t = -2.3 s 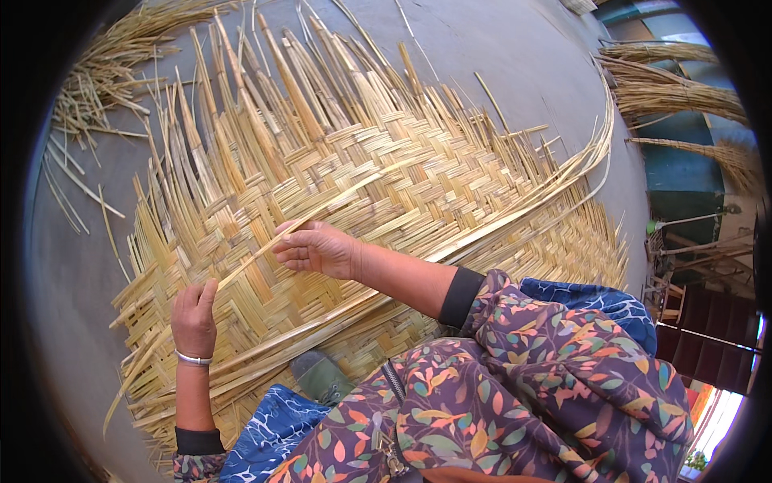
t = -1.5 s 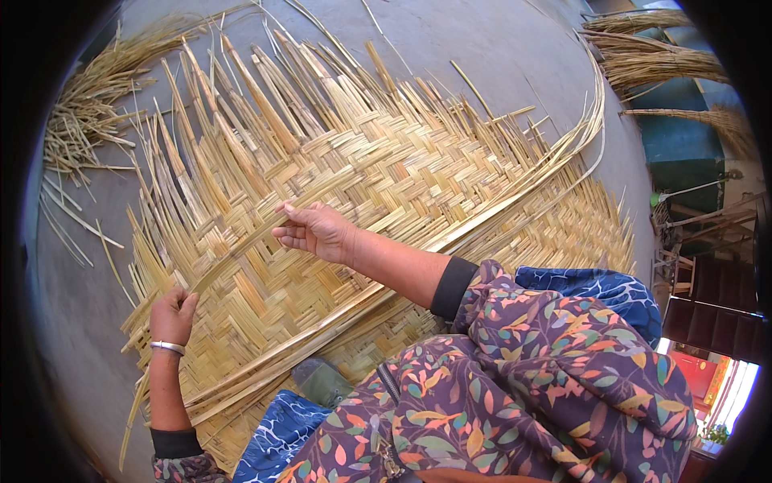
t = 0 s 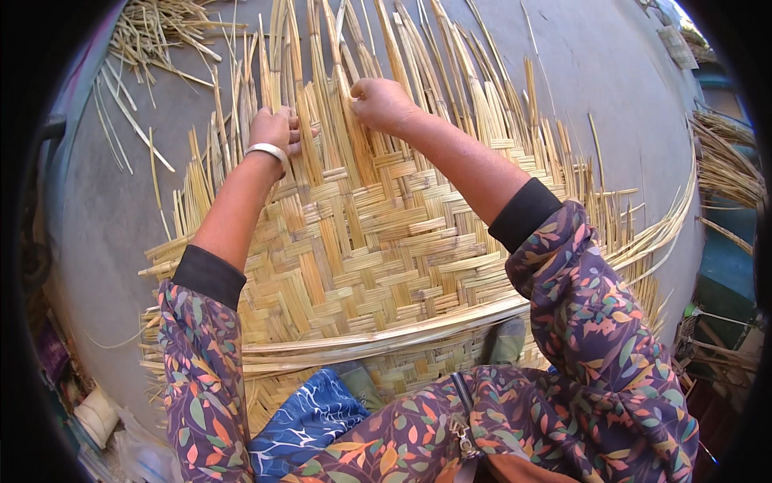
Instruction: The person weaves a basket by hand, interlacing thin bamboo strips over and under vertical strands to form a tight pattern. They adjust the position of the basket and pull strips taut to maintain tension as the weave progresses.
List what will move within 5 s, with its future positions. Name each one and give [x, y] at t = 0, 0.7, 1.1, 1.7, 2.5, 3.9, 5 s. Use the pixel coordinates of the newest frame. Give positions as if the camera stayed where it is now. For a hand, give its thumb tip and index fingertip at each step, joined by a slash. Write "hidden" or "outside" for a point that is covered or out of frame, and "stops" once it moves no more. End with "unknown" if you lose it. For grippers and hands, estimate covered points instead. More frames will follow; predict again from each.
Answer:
long flat bamboo strip: [275, 97] [290, 97] [297, 99] [297, 100] [289, 98] [334, 142] [329, 146]
left hand: [286, 109]/[294, 111] [299, 112]/[316, 117] [301, 113]/[316, 116] [301, 112]/[316, 115] [291, 108]/[307, 114] [355, 162]/[347, 166] [343, 167]/[335, 169]
right hand: [350, 106]/[357, 92] [344, 116]/[349, 108] [340, 114]/[348, 107] [350, 116]/[360, 104] [341, 124]/[341, 108] [346, 121]/[348, 110] [335, 123]/[337, 107]

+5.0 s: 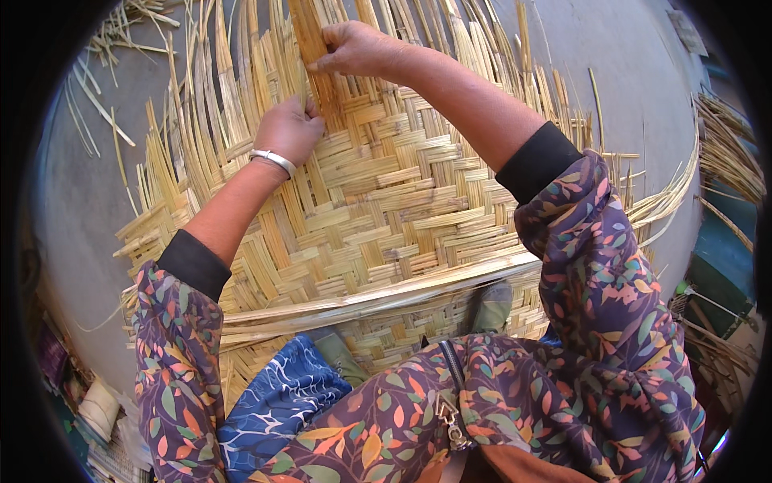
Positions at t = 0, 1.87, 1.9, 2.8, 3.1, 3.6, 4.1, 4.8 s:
long flat bamboo strip: [303, 97] [308, 98] [306, 96] [310, 89] [300, 69] [300, 61] [246, 64] [230, 60]
left hand: [319, 117]/[310, 120] [321, 112]/[312, 119] [322, 110]/[314, 120] [319, 99]/[312, 96] [314, 81]/[311, 88] [312, 77]/[306, 83] [254, 69]/[260, 75] [248, 68]/[257, 72]
right hand: [307, 71]/[310, 54] [329, 117]/[343, 112] [330, 127]/[344, 125] [330, 128]/[337, 121] [330, 130]/[343, 122] [326, 109]/[325, 106] [296, 85]/[306, 75] [285, 73]/[308, 78]

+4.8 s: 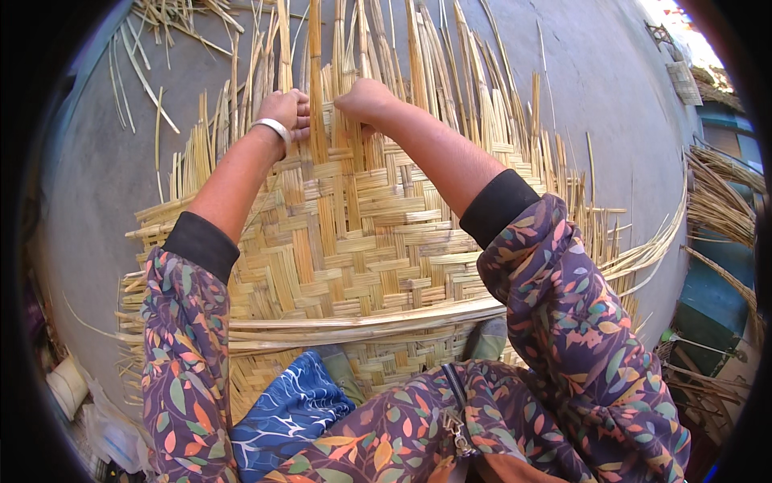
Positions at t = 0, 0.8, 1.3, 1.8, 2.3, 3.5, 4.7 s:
long flat bamboo strip: [286, 80] [313, 85] [309, 90] [311, 91] [301, 84] [318, 88] [303, 88]
left hand: [301, 92]/[308, 98] [334, 103]/[336, 101] [327, 103]/[330, 101] [328, 101]/[329, 101] [307, 92]/[320, 101] [317, 101]/[331, 110] [312, 101]/[317, 90]
right hand: [334, 105]/[353, 113] [334, 112]/[342, 99] [342, 108]/[354, 100] [336, 106]/[345, 95] [336, 86]/[339, 86] unknown

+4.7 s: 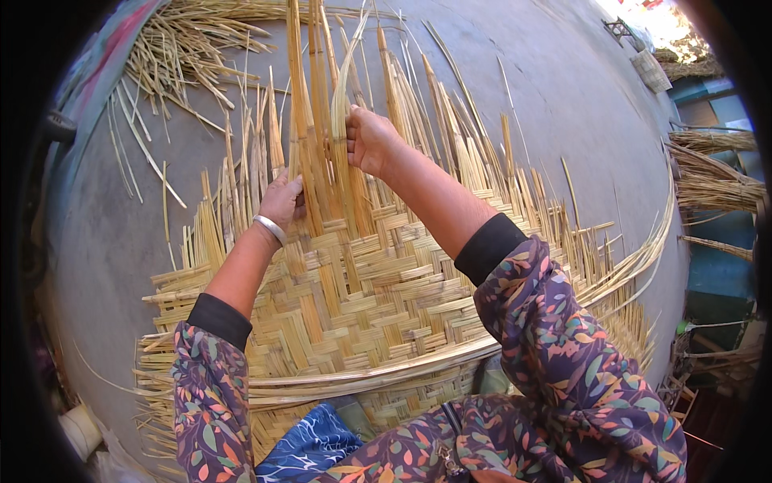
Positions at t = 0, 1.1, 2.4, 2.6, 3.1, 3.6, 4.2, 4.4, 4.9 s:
long flat bamboo strip: [294, 163] [303, 191] [310, 213] [319, 213] [303, 222] [298, 223] stops
left hand: [304, 175]/[307, 164] [295, 198]/[287, 205] [293, 219]/[278, 222] [301, 211]/[294, 212] [373, 201]/[361, 202] [366, 190]/[356, 195] [360, 186]/[351, 194] [356, 184]/[350, 194] [354, 183]/[346, 195]
right hand: [351, 106]/[329, 121] [383, 169]/[382, 168] [419, 190]/[412, 196] [422, 189]/[416, 194] [413, 165]/[404, 175] [392, 174]/[401, 171] [378, 165]/[377, 163] [366, 163]/[376, 159] [368, 161]/[371, 158]

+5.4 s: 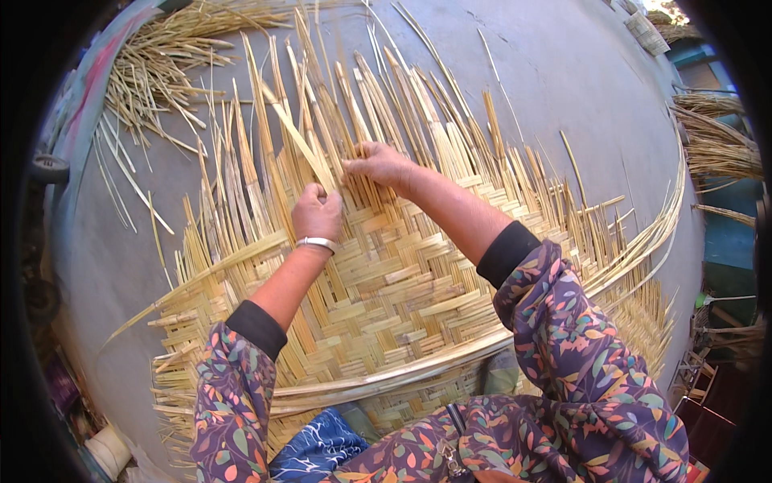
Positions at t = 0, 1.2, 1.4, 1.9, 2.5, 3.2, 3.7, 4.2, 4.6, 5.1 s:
long flat bamboo strip: [280, 239] [279, 235] [277, 235] [391, 190] [391, 170] [376, 161] [385, 168] [391, 176] [398, 190] [443, 174]
left hand: [332, 192]/[327, 202] [345, 218]/[346, 200] [342, 221]/[345, 207] [383, 195]/[385, 180] [392, 180]/[379, 188] [384, 174]/[373, 185] [384, 178]/[376, 185] [382, 182]/[378, 183] [387, 195]/[386, 191] [438, 178]/[438, 170]
right hand: [343, 164]/[348, 163] [396, 180]/[397, 175] [396, 188]/[398, 184] [461, 158]/[450, 159] [428, 126]/[424, 141] [396, 161]/[415, 143] [404, 159]/[404, 153] [426, 142]/[425, 141] [444, 169]/[441, 170] [477, 159]/[470, 155]

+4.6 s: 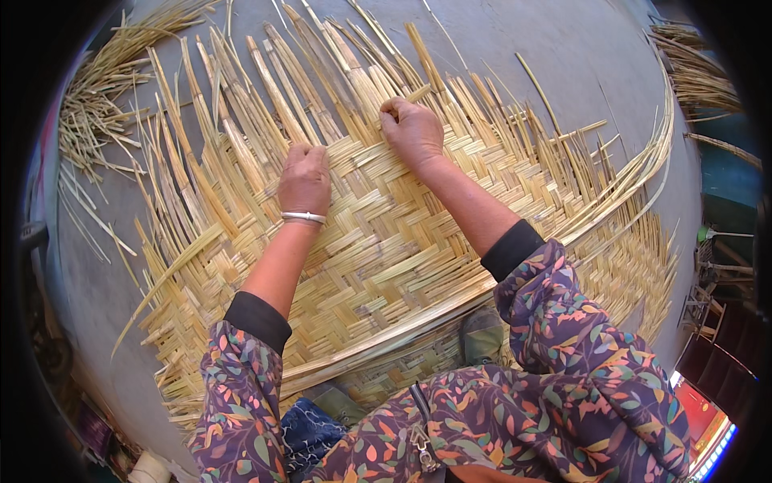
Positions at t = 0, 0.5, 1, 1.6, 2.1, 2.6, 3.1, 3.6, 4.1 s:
long flat bamboo strip: [338, 147] [383, 119] [399, 109] [384, 91] [380, 90] [376, 93] [380, 111] [313, 162] [313, 162]
left hand: [324, 156]/[324, 153] [375, 126]/[374, 117] [393, 118]/[377, 124] [386, 103]/[373, 114] [383, 103]/[372, 113] [380, 105]/[370, 115] [379, 116]/[371, 112] [382, 143]/[378, 131] [306, 117]/[300, 107]
right hand: [384, 114]/[383, 115] [423, 94]/[414, 91] [428, 59]/[423, 73] [392, 64]/[390, 53] [393, 95]/[382, 83] [392, 86]/[389, 75] [394, 94]/[393, 87] [392, 102]/[388, 95] [369, 137]/[376, 89]

